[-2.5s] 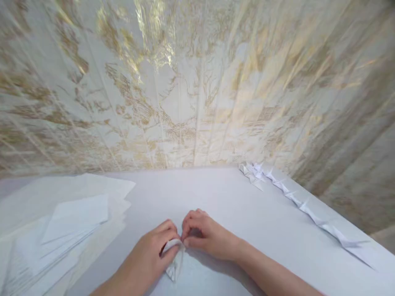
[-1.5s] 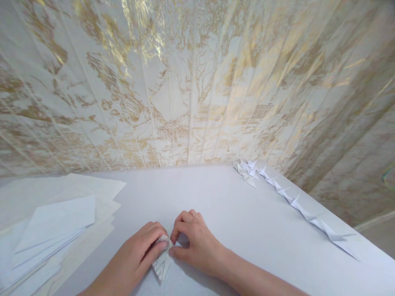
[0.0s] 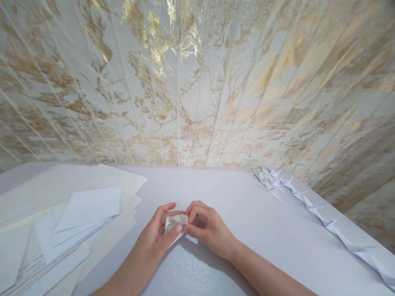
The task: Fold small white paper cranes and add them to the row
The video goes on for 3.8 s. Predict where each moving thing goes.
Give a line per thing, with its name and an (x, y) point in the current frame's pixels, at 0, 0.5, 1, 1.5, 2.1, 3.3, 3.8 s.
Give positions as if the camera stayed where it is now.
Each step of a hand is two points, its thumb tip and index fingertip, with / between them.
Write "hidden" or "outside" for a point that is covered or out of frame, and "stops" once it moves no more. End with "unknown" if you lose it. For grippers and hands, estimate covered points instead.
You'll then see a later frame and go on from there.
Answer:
small white origami paper crane: (177, 224) (175, 220) (177, 222) (177, 223) (177, 223) (179, 235) (180, 240)
left hand: (181, 220)/(175, 207) (185, 223)/(186, 223) (187, 225)/(183, 229) (183, 227)/(184, 227) (181, 226)/(182, 217) (186, 237)/(187, 217) (184, 249)/(190, 221)
right hand: (177, 226)/(191, 230) (181, 226)/(191, 232) (178, 227)/(185, 236) (184, 234)/(179, 220) (185, 227)/(189, 234) (187, 232)/(178, 231) (188, 233)/(175, 231)

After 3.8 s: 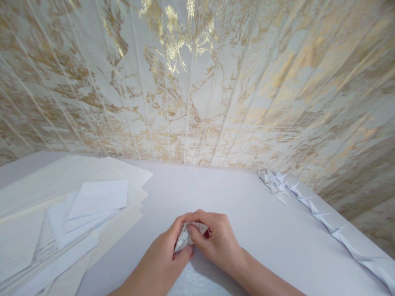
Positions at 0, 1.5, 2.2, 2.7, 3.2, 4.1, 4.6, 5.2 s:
left hand: (189, 245)/(195, 218) (197, 224)/(196, 234) (191, 222)/(187, 238) (196, 231)/(193, 227) (189, 220)/(185, 230) (191, 226)/(188, 227) (189, 222)/(188, 228) (186, 216)/(184, 229)
right hand: (194, 229)/(182, 226) (191, 222)/(185, 232) (190, 220)/(191, 228) (189, 218)/(193, 229) (187, 226)/(189, 226) (188, 224)/(188, 224) (188, 225)/(187, 227) (188, 229)/(184, 223)

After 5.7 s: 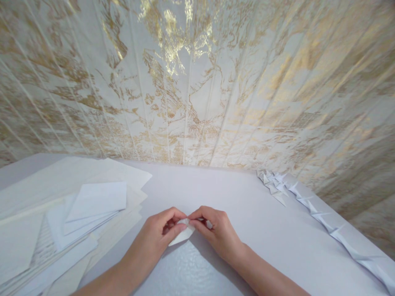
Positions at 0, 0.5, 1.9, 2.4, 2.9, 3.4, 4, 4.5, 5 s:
small white origami paper crane: (184, 233) (184, 233) (184, 230) (185, 235) (185, 228) (185, 230) (180, 220) (181, 226) (185, 222)
left hand: (188, 224)/(187, 225) (185, 222)/(185, 231) (185, 221)/(185, 228) (187, 224)/(185, 231) (185, 220)/(183, 226) (185, 217)/(186, 218) (186, 219)/(184, 210) (185, 224)/(181, 231) (185, 226)/(185, 216)
right hand: (191, 222)/(187, 224) (189, 222)/(190, 225) (190, 212)/(192, 222) (188, 222)/(189, 227) (195, 214)/(197, 221) (186, 225)/(190, 217) (188, 226)/(186, 222) (190, 226)/(191, 227) (190, 227)/(189, 217)

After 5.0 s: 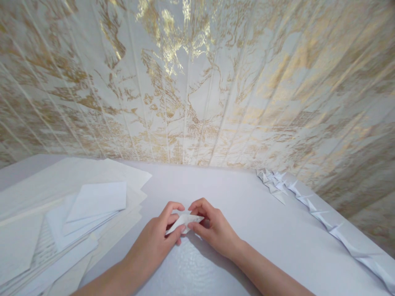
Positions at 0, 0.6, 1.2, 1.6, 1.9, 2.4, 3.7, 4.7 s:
small white origami paper crane: (185, 221) (186, 222) (180, 218) (181, 217) (186, 217) (185, 218) (187, 215) (184, 213)
left hand: (185, 225)/(185, 216) (188, 224)/(188, 210) (183, 218)/(184, 216) (188, 218)/(187, 218) (186, 212)/(186, 221) (186, 218)/(187, 221) (181, 212)/(175, 224) (179, 212)/(174, 225)
right hand: (190, 226)/(188, 216) (193, 223)/(188, 221) (191, 222)/(183, 219) (191, 216)/(188, 220) (191, 217)/(188, 221) (194, 215)/(193, 222) (200, 204)/(200, 209) (199, 205)/(199, 211)

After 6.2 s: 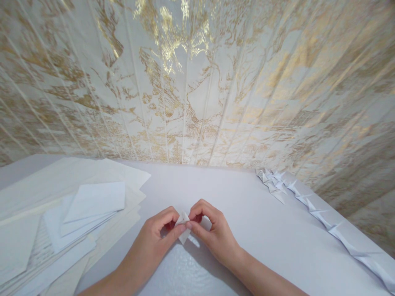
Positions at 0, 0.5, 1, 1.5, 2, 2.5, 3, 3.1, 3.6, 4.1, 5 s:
small white origami paper crane: (184, 227) (185, 227) (185, 227) (183, 225) (182, 224) (186, 226) (185, 231) (185, 231) (186, 229) (190, 230) (195, 222)
left hand: (189, 222)/(173, 237) (185, 224)/(176, 236) (186, 224)/(172, 237) (185, 224)/(175, 237) (185, 221)/(174, 234) (184, 220)/(182, 233) (183, 219)/(181, 230) (183, 219)/(180, 231) (182, 217)/(180, 227) (183, 219)/(180, 231) (184, 227)/(186, 224)
right hand: (186, 221)/(191, 227) (189, 220)/(195, 228) (189, 220)/(197, 228) (184, 225)/(189, 235) (189, 224)/(193, 234) (184, 224)/(191, 232) (182, 224)/(189, 233) (182, 224)/(189, 234) (184, 220)/(186, 231) (186, 220)/(191, 231) (193, 212)/(195, 222)

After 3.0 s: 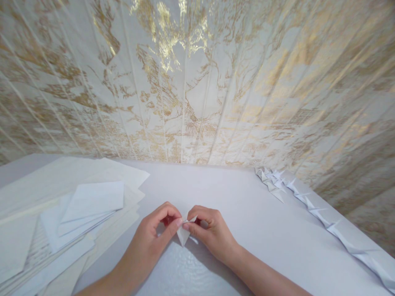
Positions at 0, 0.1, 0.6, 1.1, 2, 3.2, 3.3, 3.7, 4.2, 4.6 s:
small white origami paper crane: (183, 230) (183, 230) (185, 228) (189, 229) (194, 221) (193, 217) (193, 217) (186, 222) (187, 226) (190, 225)
left hand: (182, 218)/(179, 229) (181, 218)/(179, 230) (181, 216)/(178, 226) (182, 218)/(178, 230) (182, 226)/(185, 223) (183, 225)/(189, 222) (183, 225)/(188, 225) (188, 227)/(183, 225) (182, 223)/(173, 237) (185, 223)/(177, 235)
right hand: (181, 223)/(188, 232) (181, 223)/(188, 233) (183, 219)/(185, 230) (185, 219)/(190, 230) (192, 211)/(194, 221) (195, 213)/(197, 223) (195, 214)/(196, 223) (189, 221)/(193, 232) (183, 219)/(190, 231) (187, 216)/(196, 227)

